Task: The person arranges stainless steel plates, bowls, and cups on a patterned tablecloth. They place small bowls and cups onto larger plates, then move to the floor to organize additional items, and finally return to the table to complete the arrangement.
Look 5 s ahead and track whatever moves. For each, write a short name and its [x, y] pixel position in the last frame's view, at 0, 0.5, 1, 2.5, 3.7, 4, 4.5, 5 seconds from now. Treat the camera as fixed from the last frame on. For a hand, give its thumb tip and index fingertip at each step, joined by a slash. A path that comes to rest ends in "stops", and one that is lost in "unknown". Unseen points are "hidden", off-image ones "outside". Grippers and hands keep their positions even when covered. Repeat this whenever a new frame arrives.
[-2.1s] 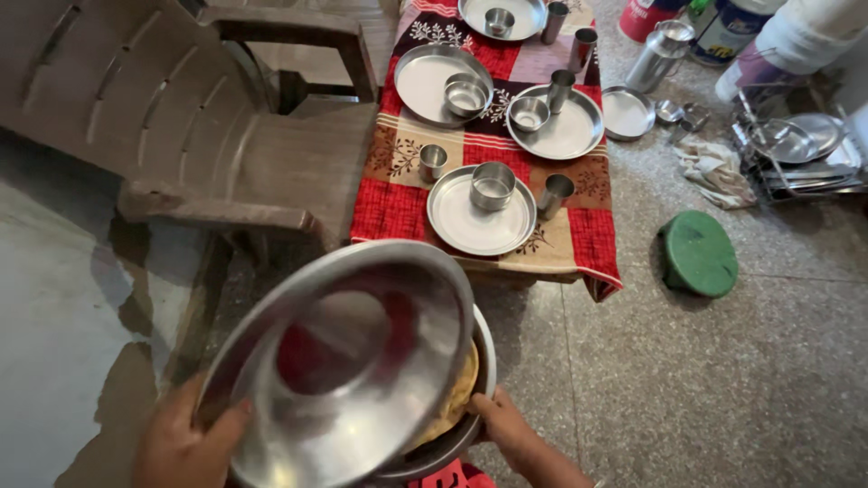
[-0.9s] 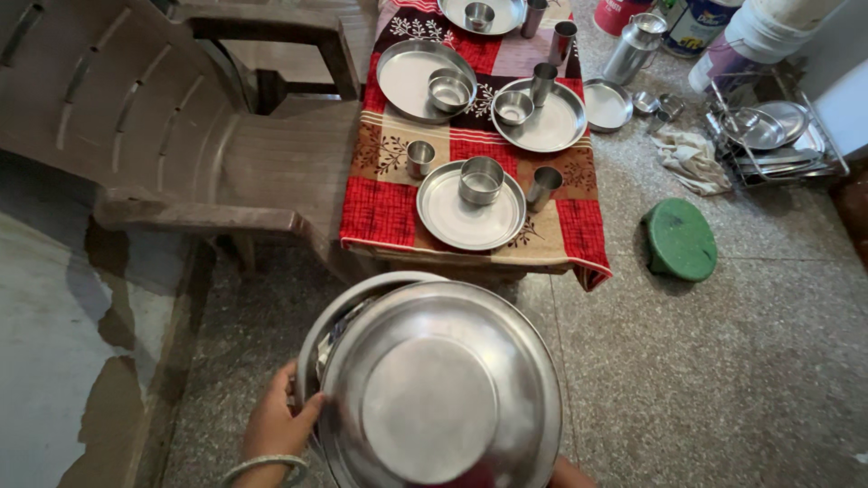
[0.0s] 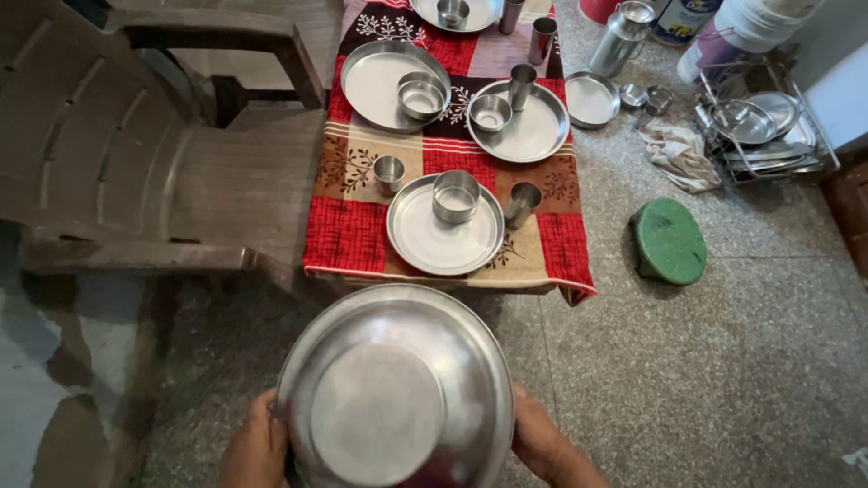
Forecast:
large steel dish lid: [391, 400] [407, 356] [461, 297] [325, 231] [333, 251] [334, 257] [329, 248] [345, 229]
short steel cup: [389, 175] [389, 175] [389, 175] [389, 175] [392, 176] [420, 158] [434, 141] [434, 148]
left hand: [277, 419]/[272, 395] [300, 384]/[292, 360] [361, 308]/[353, 287] [243, 245]/[239, 233] [261, 256]/[255, 246] [260, 258]/[253, 248] [258, 249]/[252, 237] [272, 234]/[268, 219]
right hand: [497, 383]/[476, 376] [513, 324]/[491, 325] [553, 281]/[537, 277] [400, 202]/[395, 207] [400, 180]/[409, 180] [426, 158]/[429, 167] [438, 147]/[456, 142] [407, 200]/[411, 195]

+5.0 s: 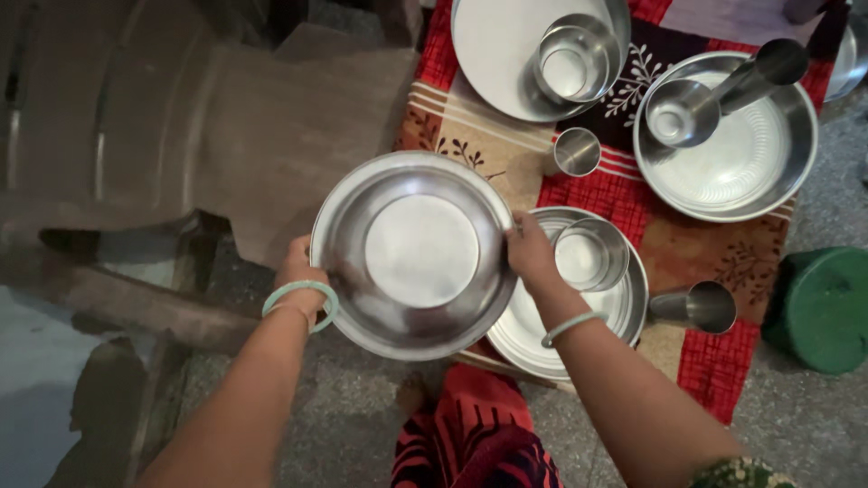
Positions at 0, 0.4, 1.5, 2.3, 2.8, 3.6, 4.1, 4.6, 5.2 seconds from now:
tall steel tumbler: [696, 306] [696, 306] [674, 240] [704, 257] [732, 263] [732, 263] [721, 229] [719, 227] [730, 226]
round steel plate: [564, 294] [564, 294] [564, 294] [564, 294] [585, 299] [597, 292] [579, 277] [581, 276] [611, 284]
left hand: [319, 269]/[316, 239] [323, 267]/[321, 240] [320, 260]/[321, 229] [598, 303]/[615, 260] [601, 341]/[615, 301] [609, 350]/[596, 296] [593, 302]/[539, 278] [553, 297]/[514, 290] [618, 288]/[610, 235]
right hand: [509, 226]/[515, 212] [517, 215]/[513, 203] [655, 251]/[690, 218] [671, 271]/[700, 265] [535, 374]/[539, 338] [572, 331]/[580, 315] [677, 244]/[694, 234] [685, 248]/[699, 240] [673, 240]/[716, 210]

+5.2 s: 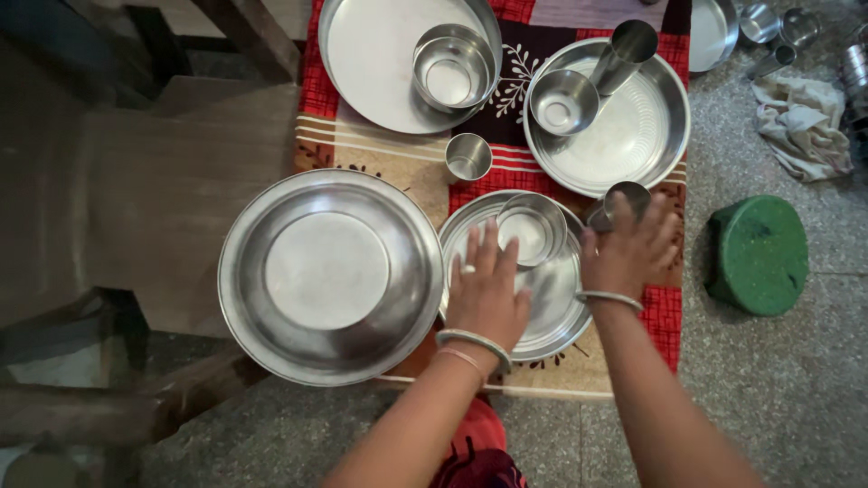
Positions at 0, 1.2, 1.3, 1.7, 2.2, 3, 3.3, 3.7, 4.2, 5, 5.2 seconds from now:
left hand: [526, 294]/[510, 241] [364, 340]/[346, 272] [367, 336]/[355, 268] [391, 380]/[386, 307] [498, 454]/[527, 380] outside outside outside outside outside outside
right hand: [583, 234]/[615, 199] [389, 329]/[377, 278] [387, 324]/[375, 269] [405, 381]/[406, 309] [514, 453]/[554, 379] outside outside outside outside outside outside

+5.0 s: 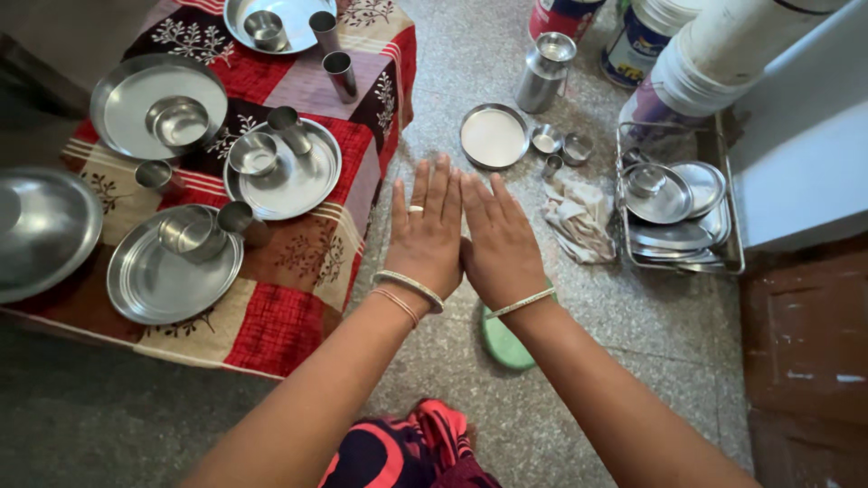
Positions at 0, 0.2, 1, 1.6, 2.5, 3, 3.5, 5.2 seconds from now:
left hand: [452, 231]/[451, 170] [453, 222]/[452, 165] [407, 91]/[396, 34] [414, 27]/outside [371, 5]/outside [324, 24]/outside [266, 24]/outside [311, 67]/[292, 41]
right hand: [463, 241]/[466, 179] [468, 233]/[465, 173] [416, 92]/[407, 32] [424, 21]/outside [382, 2]/outside [332, 21]/outside [274, 15]/outside [308, 67]/[300, 43]

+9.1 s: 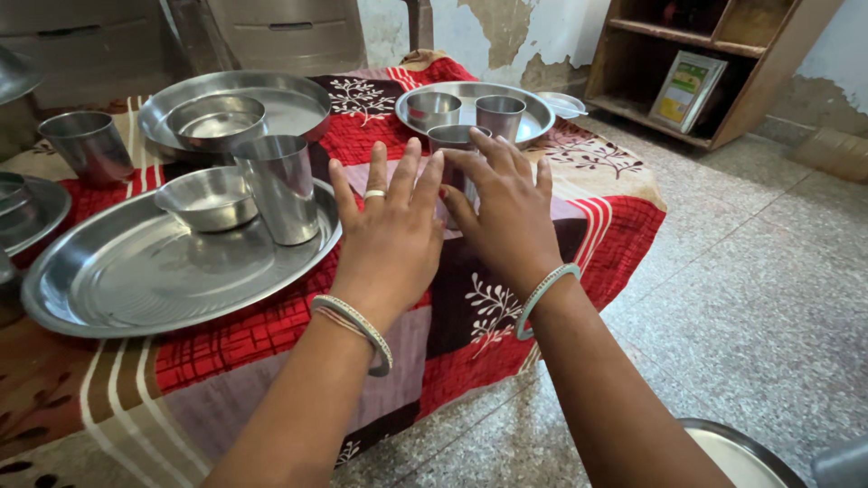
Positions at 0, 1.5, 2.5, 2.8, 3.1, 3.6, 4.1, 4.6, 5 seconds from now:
tall steel tumbler: [454, 160] [470, 165] [463, 184] [461, 184] [471, 172] [515, 160] [623, 153] outside outside
left hand: [436, 219]/[433, 154] [451, 226]/[455, 140] [452, 245]/[461, 161] [450, 248]/[462, 161] [454, 250]/[473, 150] [492, 240]/[476, 123] [548, 219]/[559, 89] [671, 263]/[794, 108] outside
right hand: [445, 194]/[451, 152] [454, 173]/[492, 138] [435, 182]/[497, 125] [432, 184]/[491, 126] [445, 173]/[516, 111] [464, 137]/[547, 83] [530, 130]/[588, 74] [687, 144]/[827, 54] outside

